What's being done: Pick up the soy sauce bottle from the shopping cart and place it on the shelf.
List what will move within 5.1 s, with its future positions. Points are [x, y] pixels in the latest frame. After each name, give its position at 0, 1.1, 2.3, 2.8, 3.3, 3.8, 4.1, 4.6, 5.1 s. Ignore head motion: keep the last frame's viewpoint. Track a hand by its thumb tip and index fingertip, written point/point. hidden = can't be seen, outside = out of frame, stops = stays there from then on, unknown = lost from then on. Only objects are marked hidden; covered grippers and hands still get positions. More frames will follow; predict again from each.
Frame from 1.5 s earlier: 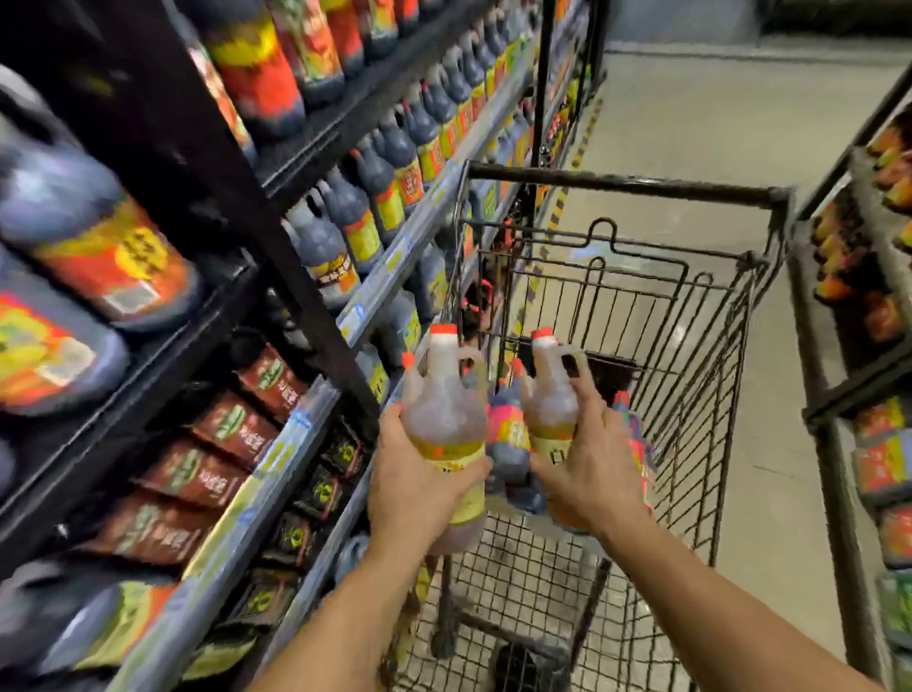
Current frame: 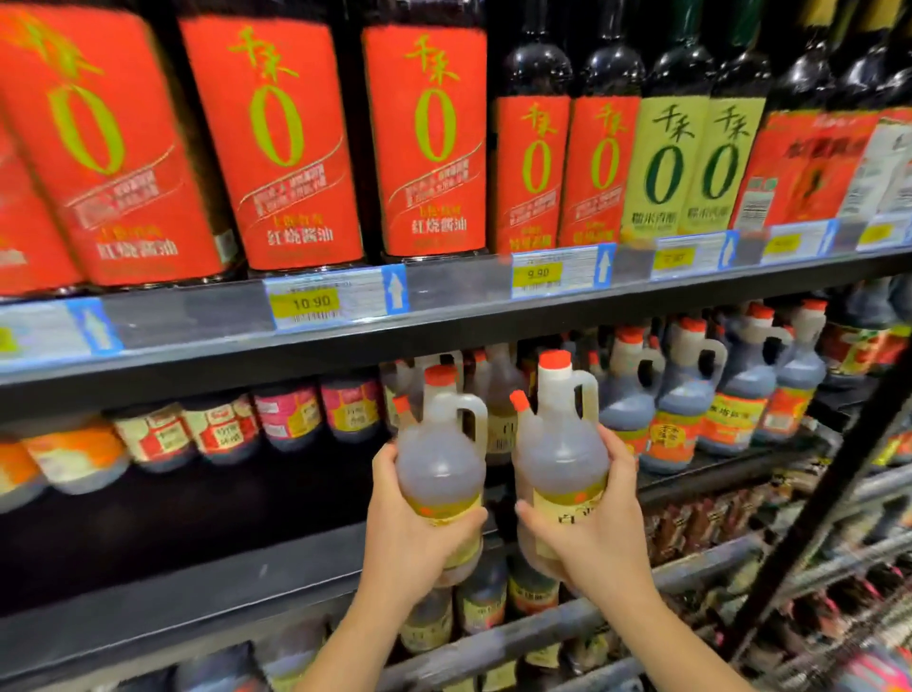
pale vinegar jug with yellow label: [440, 478] [435, 460] [439, 474] stops
pale vinegar jug with yellow label: [560, 464] [516, 443] [509, 457] stops
black wire shopping cart: [869, 656] [869, 656] [869, 656] [869, 656] [869, 656] [869, 656] [869, 656] outside outside
left hand: [492, 514]/[419, 439] [489, 482]/[411, 413] [511, 562]/[440, 483] outside/[722, 617] outside outside outside outside outside
right hand: [514, 511]/[590, 428] [494, 482]/[533, 401] [548, 498]/[587, 429] [825, 681]/[839, 608] outside outside outside outside outside

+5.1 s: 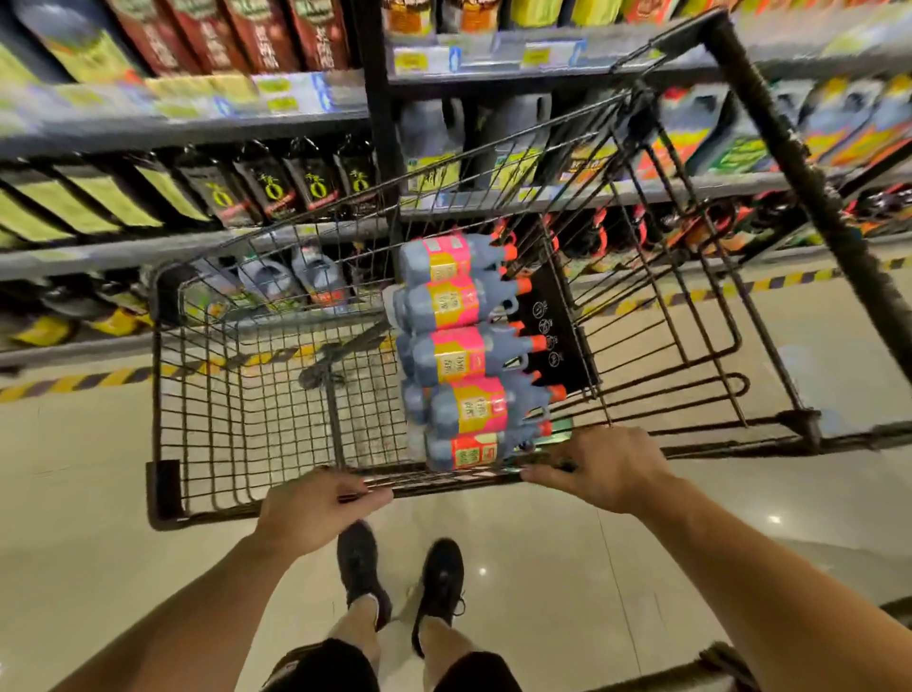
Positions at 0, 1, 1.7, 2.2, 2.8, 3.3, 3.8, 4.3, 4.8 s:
black wire shopping cart: [470, 335] [322, 358] [136, 374] [77, 370] [54, 372] [20, 387] outside outside outside
left hand: [386, 489]/[374, 482] [178, 533]/[202, 503] outside outside outside outside outside outside outside
right hand: [524, 475]/[560, 467] [307, 525]/[379, 502] [29, 560]/[166, 530] outside/[72, 546] outside/[51, 538] outside/[12, 543] outside outside outside

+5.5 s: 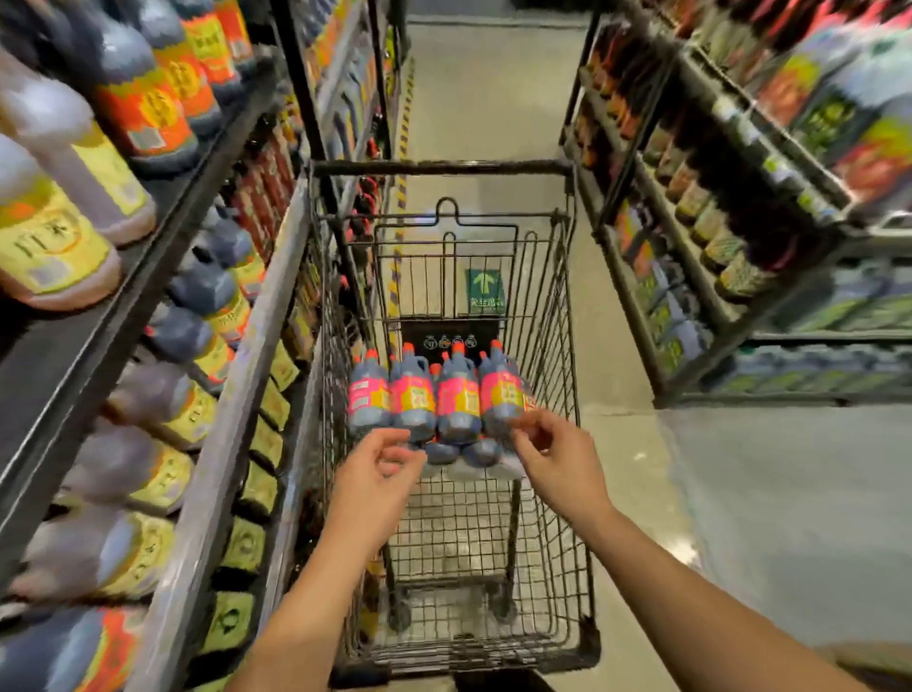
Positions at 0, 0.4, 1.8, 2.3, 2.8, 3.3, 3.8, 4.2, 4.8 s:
dark jug with pink label: [457, 395] [457, 395] [471, 387] [440, 355] [263, 302] outside outside outside outside
dark jug with pink label: [500, 392] [500, 392] [508, 376] [497, 352] [384, 280] [50, 277] outside outside outside
left hand: [421, 454]/[416, 438] [440, 418]/[426, 408] [486, 400]/[452, 366] [474, 379]/[422, 338] [348, 351]/[225, 280] [10, 401]/outside outside outside outside
right hand: [514, 432]/[511, 428] [504, 412]/[518, 392] [491, 382]/[527, 358] [476, 371]/[513, 335] [354, 342]/[412, 247] [34, 399]/[96, 220] outside outside outside

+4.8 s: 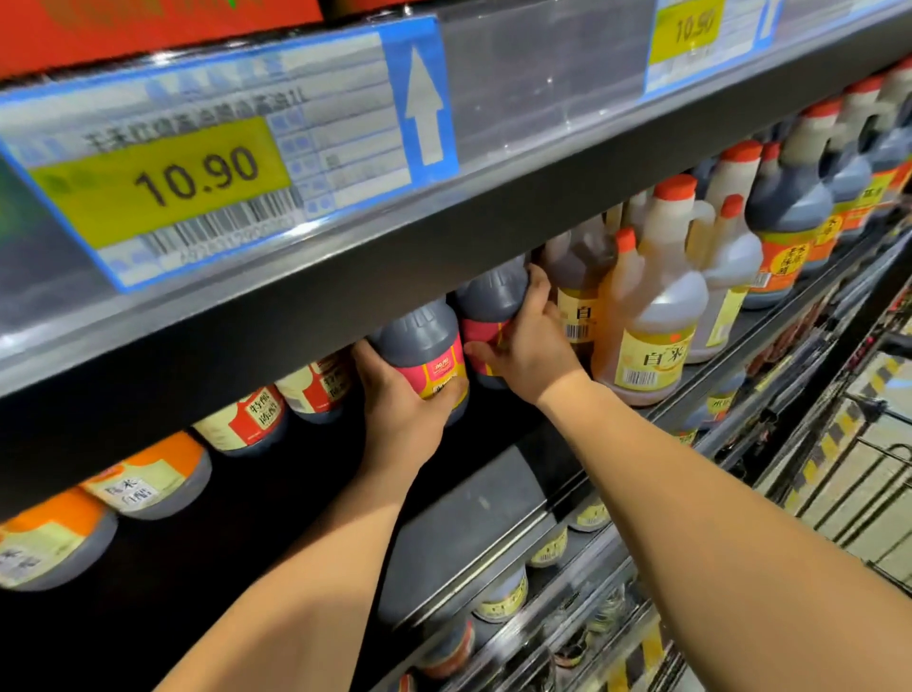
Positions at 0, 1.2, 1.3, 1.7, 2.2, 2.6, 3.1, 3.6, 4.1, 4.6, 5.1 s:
dark jug with pink label: [748, 616] [748, 616] [748, 616] [748, 616] [748, 616] [757, 608] [740, 598] [754, 614] [825, 673] [781, 596] [502, 489]
dark jug with pink label: [809, 672] [809, 672] [809, 672] [809, 672] [809, 672] [814, 660] outside outside outside outside [688, 566]
dark jug with pink label: [493, 317] [499, 296] stops
left hand: [461, 381]/[363, 326] [765, 628]/[675, 503] outside/[753, 565] outside/[848, 667] outside/[766, 631] [778, 662]/[757, 618] [791, 663]/[736, 570] [802, 676]/[750, 605] outside/[825, 649] outside/[771, 558] [584, 649]/[454, 483]
right hand: [472, 347]/[537, 267] [883, 686]/outside outside outside [799, 660]/[875, 675] [790, 643]/[858, 677] outside outside outside outside [608, 630]/[734, 504]

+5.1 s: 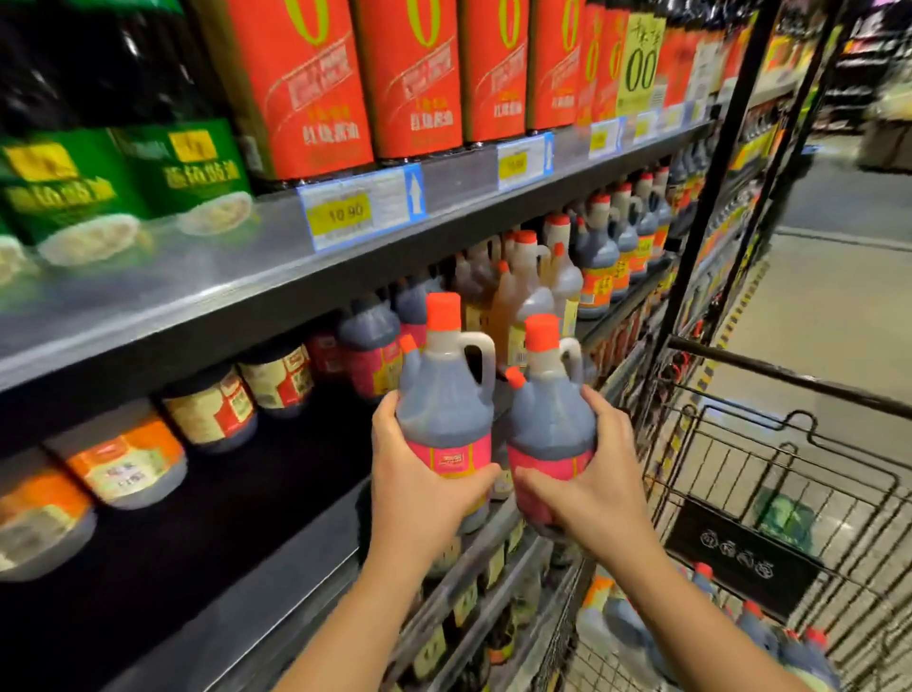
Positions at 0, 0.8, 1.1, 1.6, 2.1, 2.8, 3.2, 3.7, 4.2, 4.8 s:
dark jug with pink label: [445, 414] [404, 384] [405, 373] [410, 360] [418, 368] stops
dark jug with pink label: [549, 425] [488, 356] [475, 344] [477, 331] stops
dark jug with cream and red label: [643, 592] [643, 592] [643, 592] [643, 592] [643, 592] [643, 592] [643, 592] [640, 586] [636, 581] [627, 579]
left hand: [500, 470]/[420, 394] [452, 416]/[365, 365] [454, 406]/[369, 360] [465, 392]/[374, 353] [462, 414]/[374, 372] [669, 539]/[636, 493] [673, 607]/[649, 577] [665, 603]/[623, 566] [660, 604]/[617, 568] [649, 612]/[614, 567]
right hand: [512, 464]/[566, 389] [466, 390]/[505, 324] [462, 384]/[503, 322] [467, 370]/[501, 325] [494, 379]/[532, 332] [720, 552]/[763, 532] [734, 639]/[757, 632] [677, 614]/[715, 606] [671, 616]/[718, 602] [644, 602]/[698, 605]

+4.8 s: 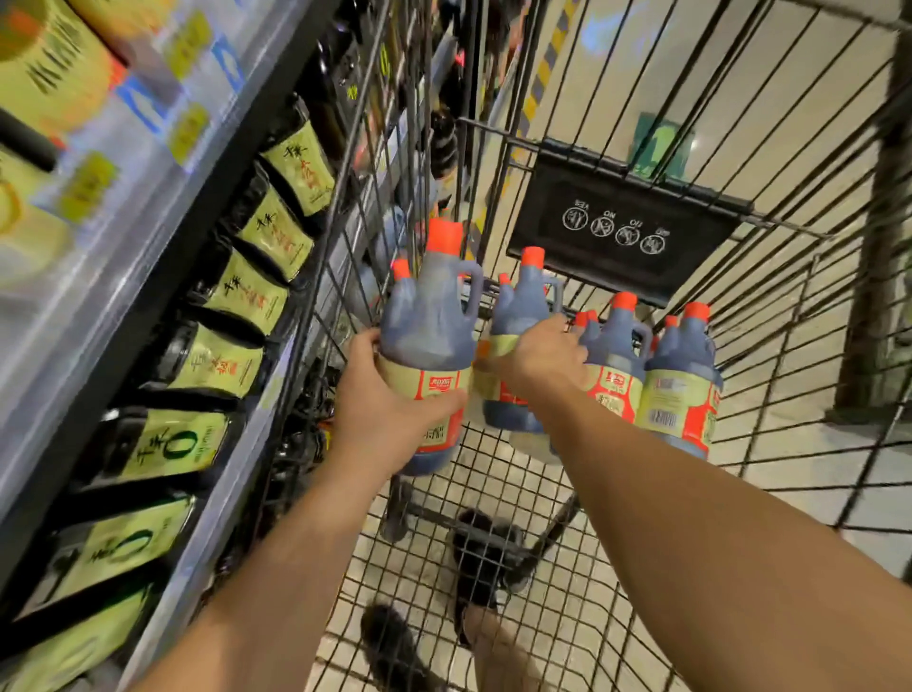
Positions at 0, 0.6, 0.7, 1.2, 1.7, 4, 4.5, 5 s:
dark jug with cream and red label: [428, 350] [420, 409] [426, 402] [313, 347] hidden outside outside outside
dark jug with cream and red label: [522, 342] [530, 337] [548, 331] hidden hidden hidden hidden hidden
left hand: [464, 397]/[403, 336] [455, 469]/[394, 403] [465, 479]/[396, 398] unknown
right hand: [473, 353]/[553, 326] [488, 357]/[557, 321] [500, 353]/[570, 317] unknown

